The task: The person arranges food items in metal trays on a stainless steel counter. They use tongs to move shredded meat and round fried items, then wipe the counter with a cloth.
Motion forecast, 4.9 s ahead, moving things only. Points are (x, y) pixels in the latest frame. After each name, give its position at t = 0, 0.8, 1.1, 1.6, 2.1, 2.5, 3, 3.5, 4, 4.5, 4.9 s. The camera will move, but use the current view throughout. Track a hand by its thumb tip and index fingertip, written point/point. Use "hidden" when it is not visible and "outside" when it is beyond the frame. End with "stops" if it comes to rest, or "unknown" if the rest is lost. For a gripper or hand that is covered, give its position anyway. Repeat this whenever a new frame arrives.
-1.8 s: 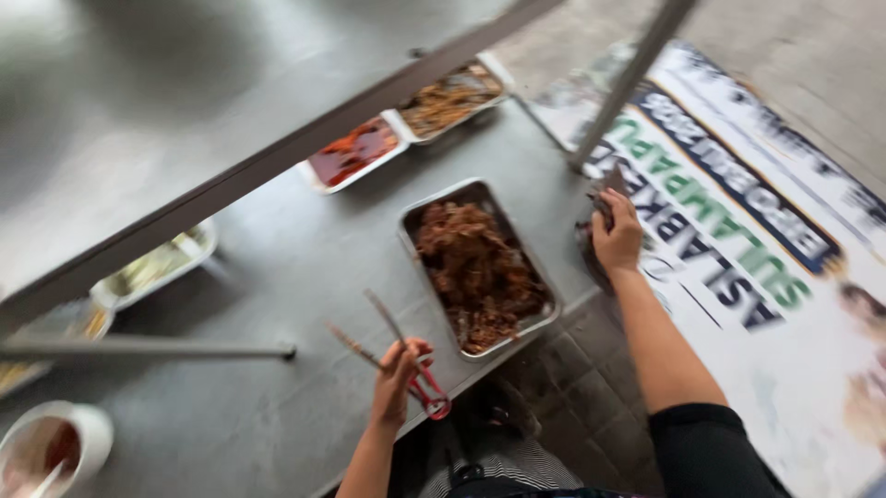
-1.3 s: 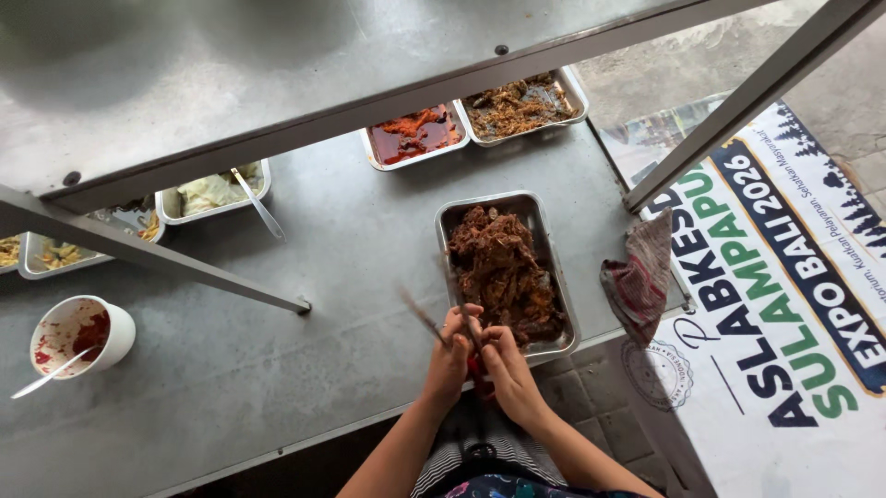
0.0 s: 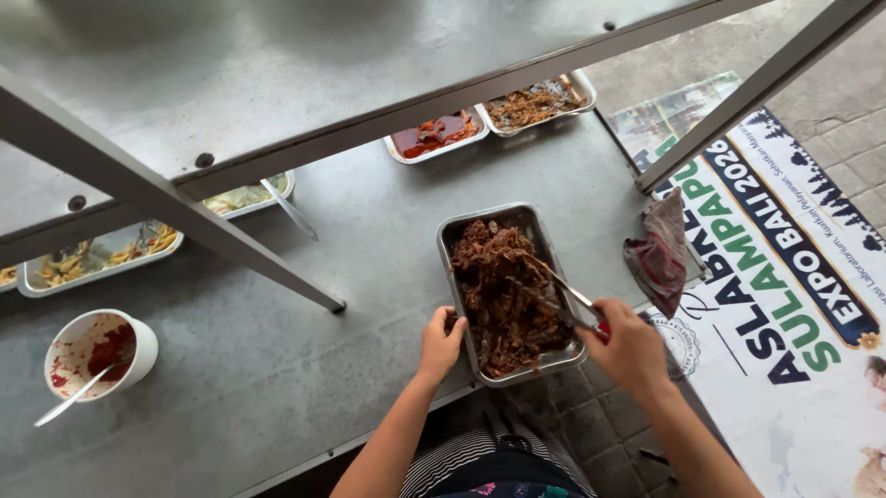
metal tongs with red handle: (565, 300) (560, 284) (548, 269) (537, 280) (532, 285) (507, 293) (584, 332) (572, 316) (524, 369) (518, 365) (557, 334)
right hand: (583, 327)/(599, 304) (573, 311)/(588, 293) (560, 293)/(578, 279) (548, 306)/(564, 293) (544, 314)/(560, 298) (523, 320)/(538, 307) (603, 359)/(621, 348) (588, 343)/(605, 332) (542, 391)/(560, 385) (540, 387)/(558, 383) (574, 358)/(593, 355)

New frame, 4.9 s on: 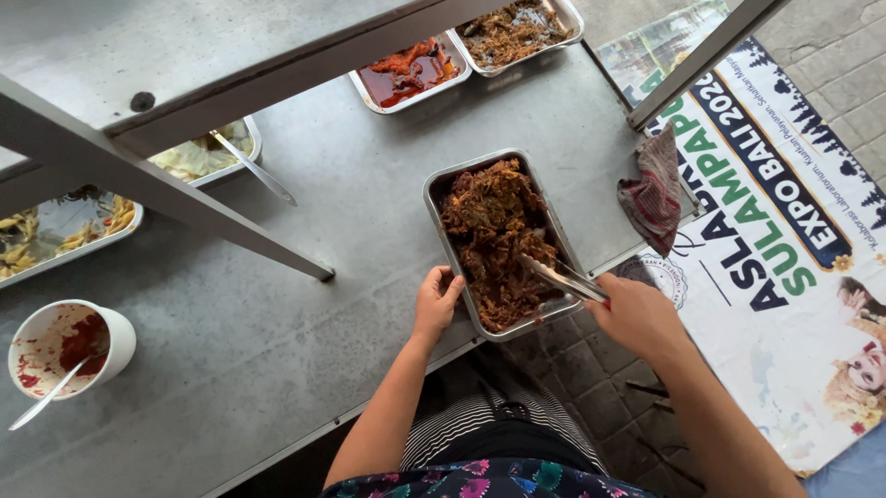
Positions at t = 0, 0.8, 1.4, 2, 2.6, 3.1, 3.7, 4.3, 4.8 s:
metal tongs with red handle: (568, 281) (587, 255) (582, 272) (506, 246) (556, 257) (588, 283) (587, 256) (575, 277) (580, 268)
right hand: (587, 302)/(605, 298) (607, 282)/(628, 274) (603, 298)/(619, 285) (523, 269)/(543, 264) (584, 277)/(596, 266) (637, 296)/(620, 279) (610, 270)/(618, 257) (599, 297)/(611, 278) (601, 295)/(606, 280)

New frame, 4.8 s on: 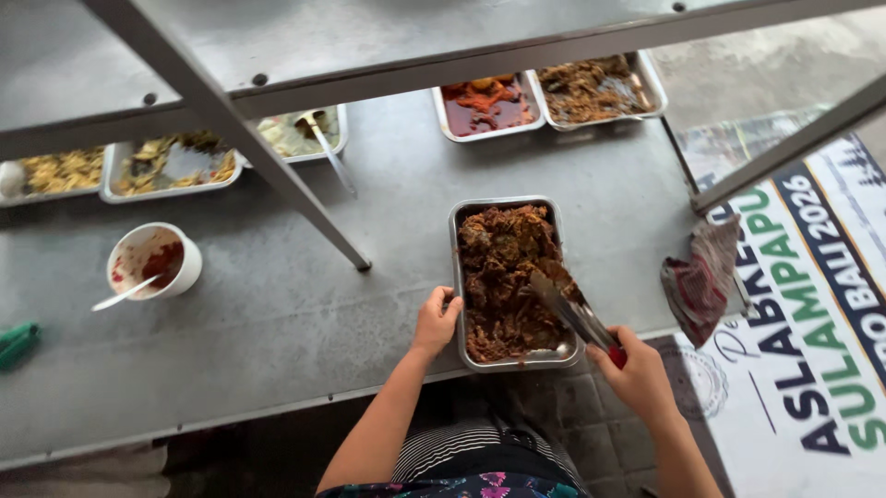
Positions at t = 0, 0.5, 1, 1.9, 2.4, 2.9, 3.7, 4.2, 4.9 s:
metal tongs with red handle: (576, 317) (532, 292) (513, 261) (451, 193) (447, 196) (457, 196) (473, 186) (479, 183) (480, 206)
metal tray of dark shredded meat: (514, 284) (471, 254) (459, 252) (407, 184) (398, 173) (393, 157) (411, 163) (412, 140) (368, 122)
left hand: (459, 298)/(456, 295) (421, 288)/(417, 284) (432, 330)/(417, 314) (390, 258)/(373, 250) (380, 233)/(383, 233) (374, 192)/(379, 195) (403, 157)/(402, 157) (408, 142)/(412, 147) (485, 218)/(500, 220)
right hand: (589, 349)/(601, 337) (552, 324)/(551, 316) (526, 287)/(524, 277) (463, 212)/(468, 202) (458, 220)/(463, 212) (466, 222)/(472, 214) (477, 207)/(484, 204) (484, 211)/(493, 208) (494, 242)/(499, 219)

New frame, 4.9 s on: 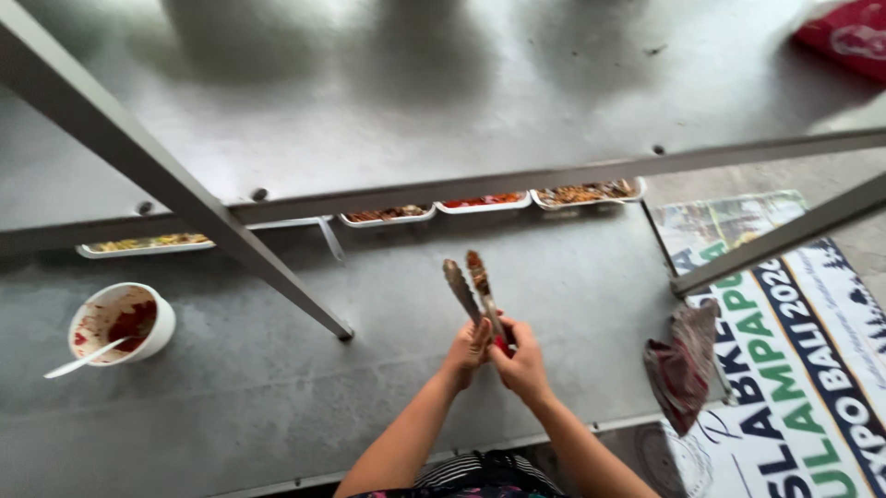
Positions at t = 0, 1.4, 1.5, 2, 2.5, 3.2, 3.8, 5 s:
metal tongs with red handle: (480, 304) (277, 497) outside (194, 493) (313, 474) (375, 228) (357, 230) (303, 257)
maroon and grey checked cloth: (684, 367) (378, 414) (339, 415) (286, 446) (228, 461) (245, 453) (253, 426) (277, 299)
white cup of red sauce with spoon: (122, 324) (122, 324) (122, 324) (122, 324) (122, 324) (122, 324) (122, 324) (150, 356)
left hand: (485, 319)/(499, 318) (294, 495)/(318, 463) outside/(291, 472) (242, 483)/(260, 448) (288, 472)/(284, 448) (270, 449)/(252, 441) (304, 429)/(265, 402) (158, 392)/(133, 377)
right hand: (493, 345)/(499, 319) (366, 448)/(350, 416) (326, 448)/(308, 419) outside/(255, 464) (366, 487)/(376, 451) (383, 234)/(400, 215) (381, 243)/(403, 222) (277, 309)/(286, 279)

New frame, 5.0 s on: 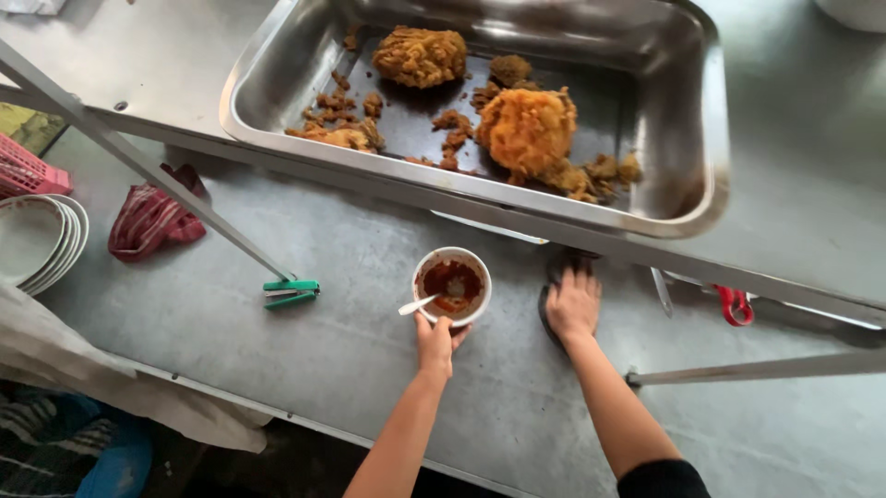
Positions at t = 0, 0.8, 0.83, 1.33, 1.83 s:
maroon and grey checked cloth: (565, 281) (462, 284) (443, 291) (490, 277) (437, 369)
white cup of red sauce with spoon: (451, 286) (316, 387) (312, 389) (265, 441) (234, 476)
left hand: (449, 321)/(421, 295) (323, 432)/(303, 399) (320, 435)/(299, 402) (289, 471)/(263, 436) (266, 489)/(237, 456)
right hand: (552, 287)/(570, 263) (468, 293)/(461, 271) (453, 303)/(439, 282) (487, 290)/(482, 264) (444, 356)/(424, 342)

